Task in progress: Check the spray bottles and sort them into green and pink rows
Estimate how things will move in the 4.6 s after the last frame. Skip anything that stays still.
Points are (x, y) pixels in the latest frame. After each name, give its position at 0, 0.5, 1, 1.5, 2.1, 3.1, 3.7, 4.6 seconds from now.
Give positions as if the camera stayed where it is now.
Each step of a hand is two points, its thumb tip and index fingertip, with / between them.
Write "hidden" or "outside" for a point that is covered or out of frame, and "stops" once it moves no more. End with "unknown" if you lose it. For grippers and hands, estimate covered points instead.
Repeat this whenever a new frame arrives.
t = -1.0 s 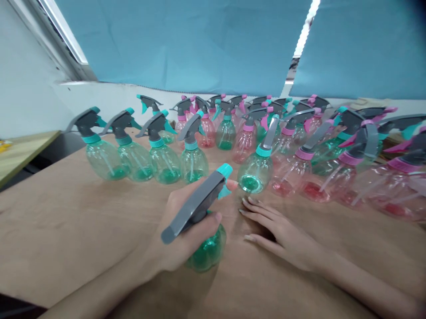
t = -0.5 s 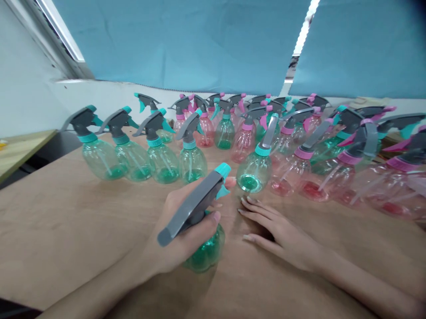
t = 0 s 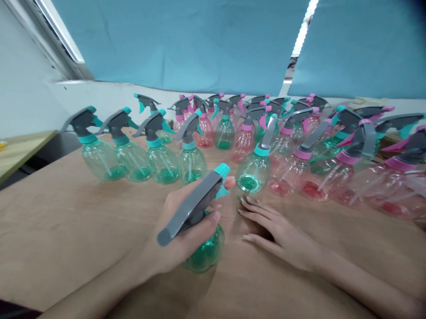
green spray bottle with grey trigger head: (202, 227) (201, 228) (201, 228) (202, 232) (204, 234) (213, 228) (224, 167) (223, 157)
left hand: (222, 218)/(238, 179) (221, 218)/(236, 184) (222, 221)/(239, 184) (220, 219)/(235, 195) (224, 212)/(234, 187) (231, 216)/(225, 177) (191, 222)/(195, 200) (201, 221)/(207, 208)
right hand: (247, 239)/(238, 211) (247, 239)/(237, 211) (247, 239)/(238, 211) (247, 239)/(238, 211) (241, 260)/(232, 221) (190, 252)/(209, 215) (213, 178)/(231, 161) (231, 172)/(238, 157)

